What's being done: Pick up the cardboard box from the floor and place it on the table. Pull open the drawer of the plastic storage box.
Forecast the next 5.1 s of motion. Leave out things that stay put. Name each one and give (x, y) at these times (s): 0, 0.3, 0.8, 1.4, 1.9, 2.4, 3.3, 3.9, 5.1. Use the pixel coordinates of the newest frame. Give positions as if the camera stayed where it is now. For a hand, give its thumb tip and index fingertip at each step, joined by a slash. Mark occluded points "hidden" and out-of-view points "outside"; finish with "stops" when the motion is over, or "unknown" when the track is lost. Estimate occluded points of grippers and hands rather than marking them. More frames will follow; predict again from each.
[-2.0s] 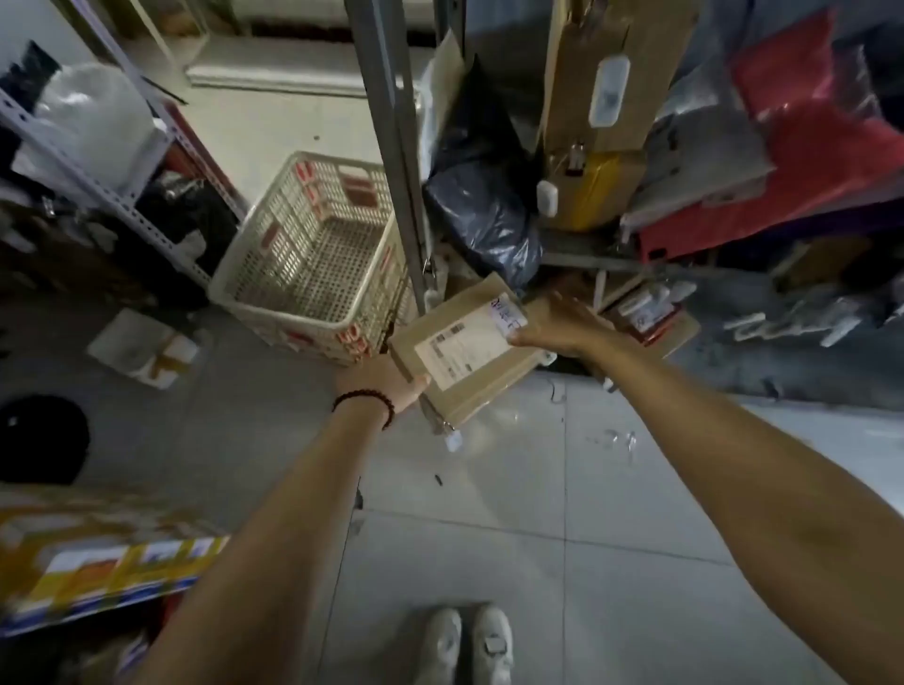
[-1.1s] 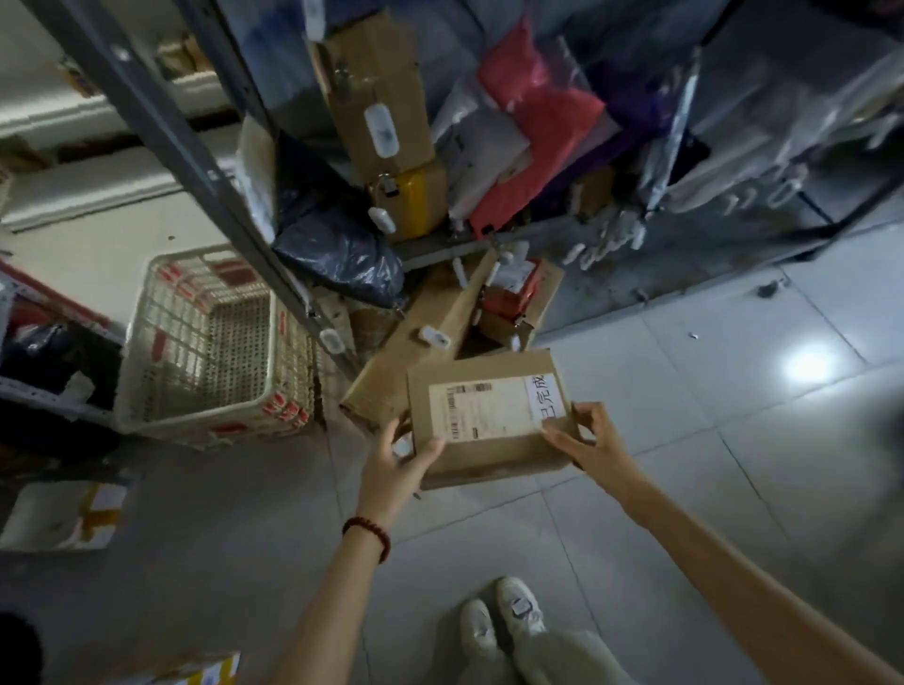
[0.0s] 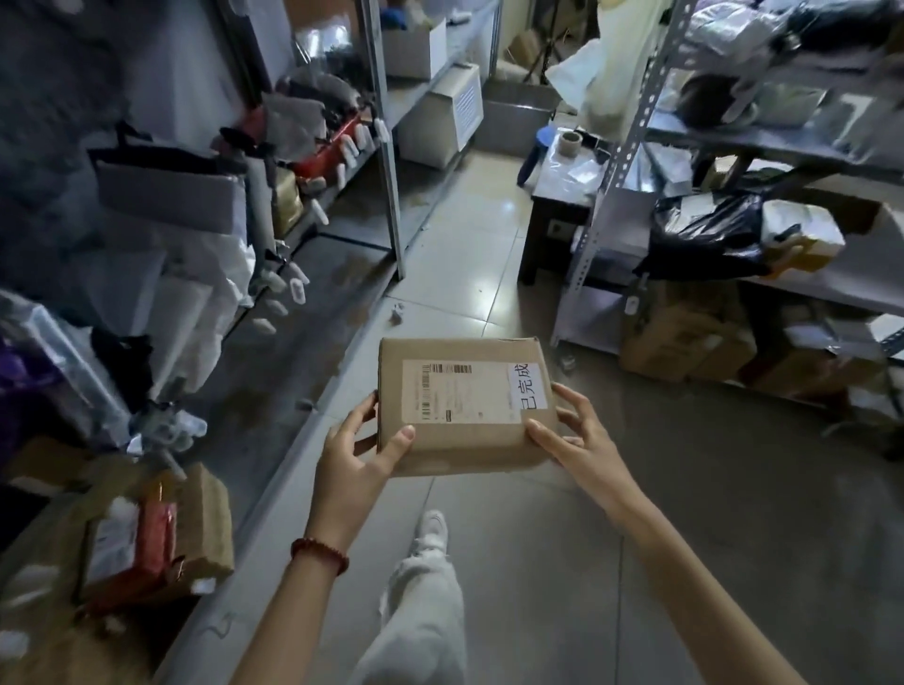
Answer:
brown cardboard box with white label: (466, 404) (447, 293) (469, 189) (481, 107) (500, 66) (523, 38) (509, 13) (472, 14) (435, 40)
left hand: (406, 427)/(379, 389) (394, 280)/(375, 251) (435, 157)/(421, 135) (455, 71)/(443, 58) (476, 35)/(468, 24) (506, 8)/outside outside outside (454, 17)/(446, 15)
right hand: (528, 422)/(549, 381) (490, 282)/(509, 258) (497, 162)/(512, 158) (500, 76)/(516, 77) (511, 34)/(528, 36) (533, 10)/(548, 4) outside outside (463, 4)/(454, 4)

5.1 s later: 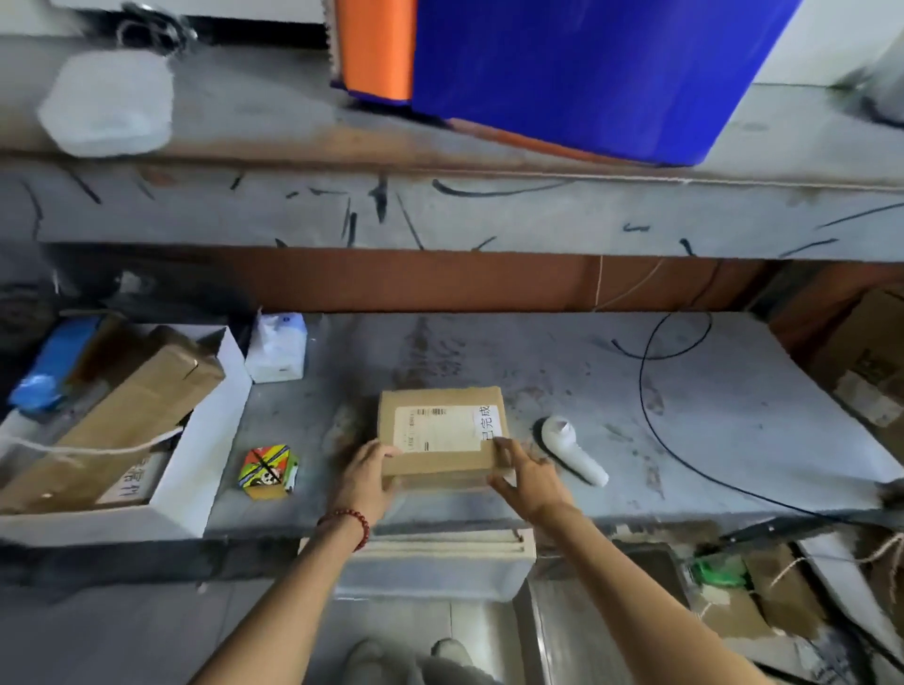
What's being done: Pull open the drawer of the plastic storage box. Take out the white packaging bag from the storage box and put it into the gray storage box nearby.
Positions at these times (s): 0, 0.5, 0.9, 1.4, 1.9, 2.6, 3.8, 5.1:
translucent front flap of plastic storage box: (424, 578) (424, 578) (424, 578) (424, 578) (424, 578) (424, 578) (415, 594) (417, 600)
left hand: (394, 482)/(397, 453) (382, 505)/(377, 484) (327, 587)/(331, 549) (352, 607)/(350, 576) (411, 618)/(411, 605) (410, 635)/(406, 608) (398, 670)/(392, 629) (392, 641)/(384, 607)
right hand: (491, 473)/(499, 441) (484, 492)/(498, 459) (441, 588)/(464, 556) (433, 590)/(445, 561) (459, 601)/(464, 574) (420, 626)/(429, 597) (440, 680)/(455, 630) (447, 636)/(459, 603)

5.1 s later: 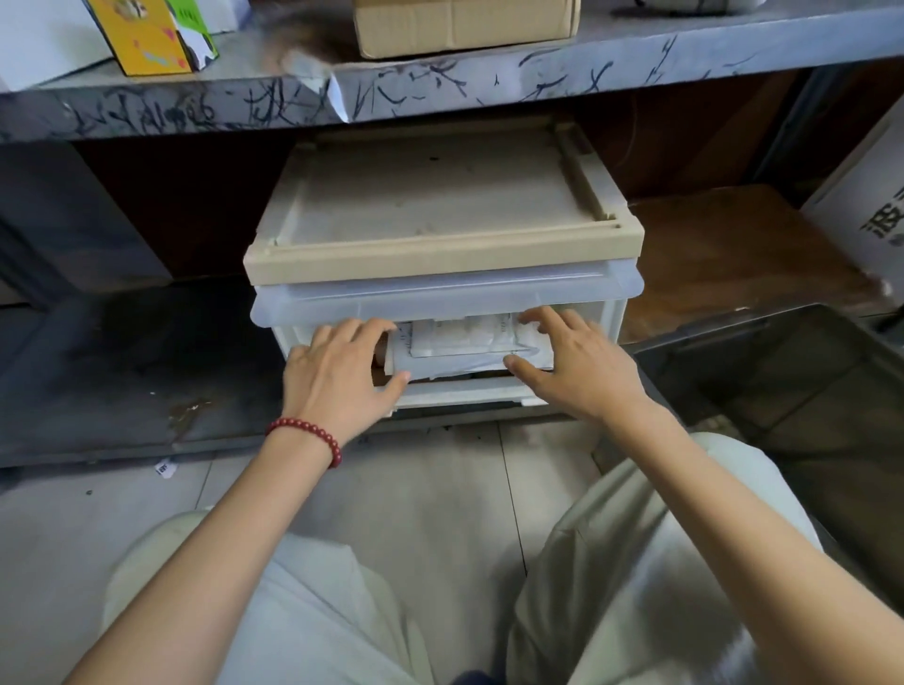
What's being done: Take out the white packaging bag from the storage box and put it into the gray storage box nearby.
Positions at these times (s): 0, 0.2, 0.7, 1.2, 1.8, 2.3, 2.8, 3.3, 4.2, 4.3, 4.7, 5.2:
small glossy white padded bag: (466, 336) (466, 336) (466, 336) (466, 336) (462, 319) (459, 353) (441, 414) (460, 414) (711, 335) (765, 355) (795, 433) (717, 450)
left hand: (410, 366)/(391, 321) (410, 325)/(391, 292) (409, 345)/(393, 303) (433, 359)/(413, 318) (431, 353)/(419, 328) (414, 417)/(407, 377) (391, 401)/(372, 411) (438, 401)/(389, 377) (668, 309)/(607, 257) (714, 325)/(659, 264) (711, 412)/(676, 352) (670, 392)/(650, 346)
right hand: (506, 354)/(520, 316) (494, 321)/(513, 286) (511, 336)/(528, 302) (506, 357)/(526, 317) (496, 352)/(513, 327) (514, 395)/(515, 342) (506, 386)/(524, 398) (516, 373)/(522, 379) (770, 329)/(787, 307) (830, 362)/(846, 340) (851, 472)/(877, 475) (751, 489)/(778, 491)

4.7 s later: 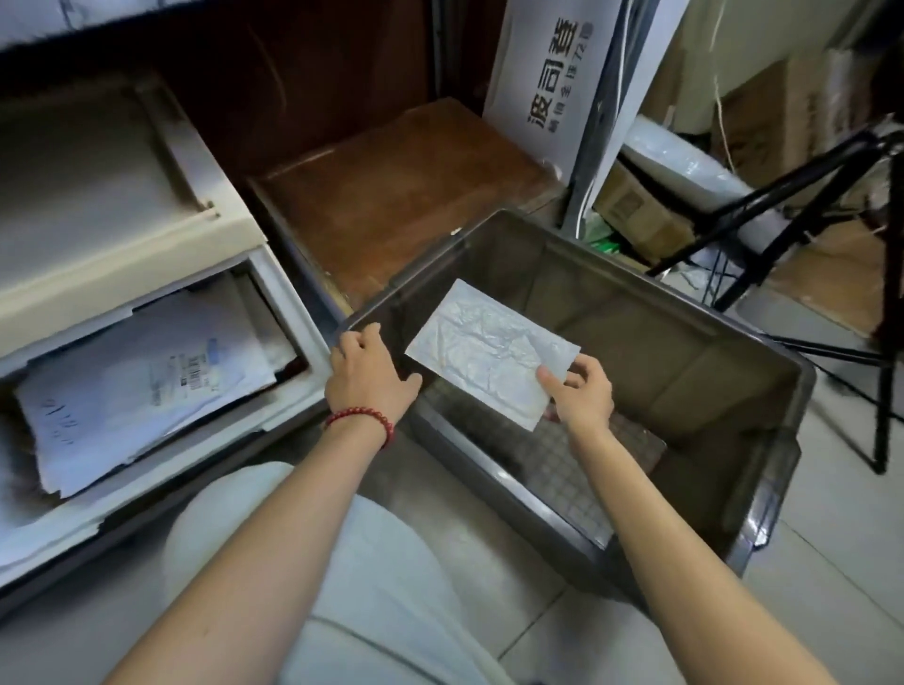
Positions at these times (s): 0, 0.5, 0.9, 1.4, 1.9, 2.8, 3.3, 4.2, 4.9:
small glossy white padded bag: (492, 353) (465, 382) (440, 398) (442, 408) stops
bluish-white mailer bag with handwriting: (141, 384) (141, 384) (141, 384) (141, 384) (141, 384) (141, 384) (124, 414) (83, 509) (226, 398)
left hand: (419, 368)/(373, 320) (390, 358)/(359, 317) (372, 348)/(363, 315) (376, 365)/(367, 334) (166, 438)/(127, 409) (111, 452)/(37, 433) (85, 511)/(12, 464) outside (102, 412)/outside
right hand: (540, 366)/(560, 357) (499, 402)/(518, 393) (461, 424)/(484, 415) (434, 382)/(459, 356) (263, 355)/(269, 322) (201, 380)/(230, 345) (179, 409)/(201, 359) (142, 416)/(156, 419) (270, 317)/(283, 314)

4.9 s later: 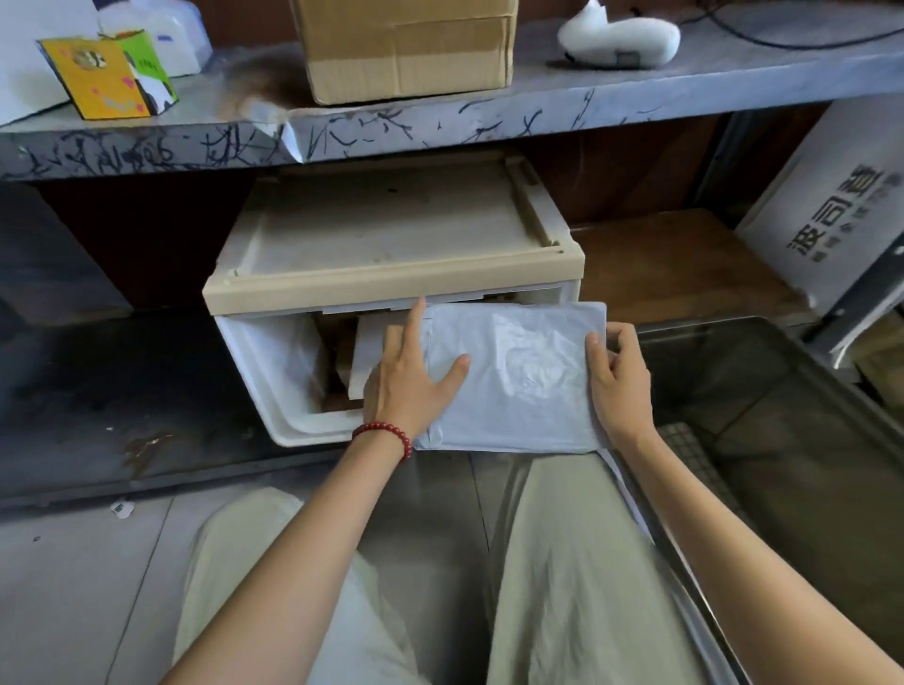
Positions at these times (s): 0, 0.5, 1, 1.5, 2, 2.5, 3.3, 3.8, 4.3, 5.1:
bluish-white mailer bag with handwriting: (511, 377) (746, 434) (748, 511) (695, 483) stops
large white bubble mailer with barcode label: (370, 353) (370, 353) (370, 353) (370, 353) (370, 353) (370, 353) (398, 314) (363, 386) (331, 452) (371, 436)
left hand: (465, 350)/(418, 292) (657, 394)/(640, 349) (643, 409)/(630, 370) (623, 394)/(603, 362) (456, 383)/(434, 352) (384, 400)/(354, 365) (409, 396)/(345, 356) (313, 398)/(299, 388) (283, 416)/(269, 406) (338, 421)/(298, 374)
right hand: (588, 330)/(589, 332) (872, 474)/(860, 478) (815, 559)/(821, 564) (717, 470)/(739, 464) (536, 370)/(541, 355) (482, 370)/(514, 343) (467, 367)/(506, 348) (456, 404)/(480, 359) (461, 396)/(463, 389) (496, 356)/(512, 383)

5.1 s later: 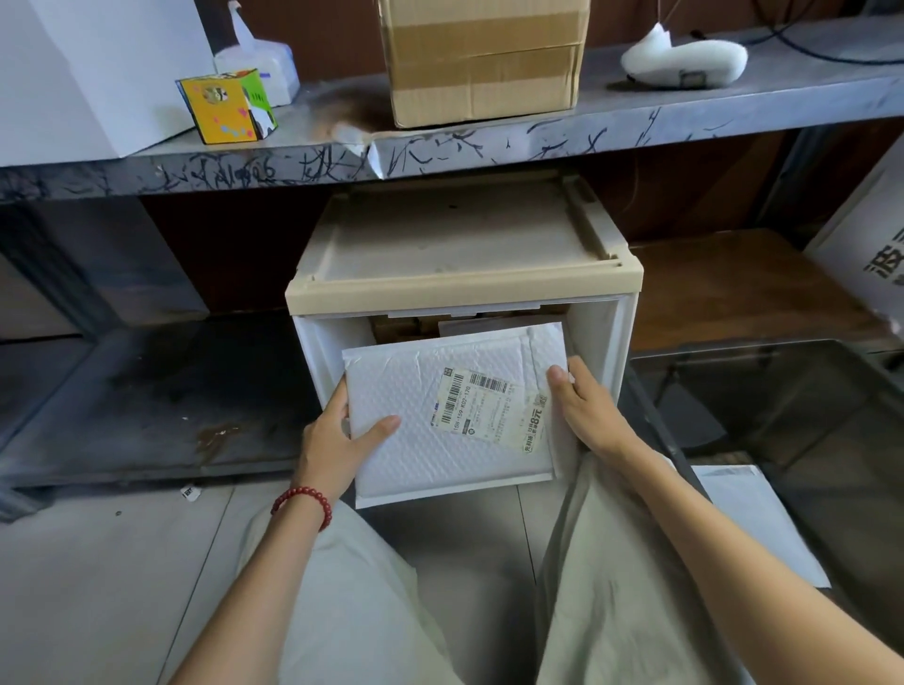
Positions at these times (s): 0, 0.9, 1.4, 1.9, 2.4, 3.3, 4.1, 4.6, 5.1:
large white bubble mailer with barcode label: (455, 412) (868, 409) outside (844, 642) (826, 612) (826, 612) (826, 612) hidden hidden
plain white padded mailer: (494, 325) (494, 325) (494, 325) (494, 325) (494, 325) (494, 325) (494, 325) (497, 372) (481, 375)
left hand: (398, 418)/(362, 372) (735, 386)/(696, 302) (751, 454)/(746, 416) (717, 451)/(716, 428) (702, 415)/(687, 393) (452, 414)/(430, 384) (474, 400)/(447, 365) (470, 405)/(439, 392) (448, 407)/(418, 379)
right hand: (550, 363)/(566, 391) outside outside (872, 576)/(863, 589) (792, 552)/(824, 539) (529, 400)/(554, 372) (523, 388)/(563, 368) (522, 387)/(574, 380) (517, 398)/(552, 370)

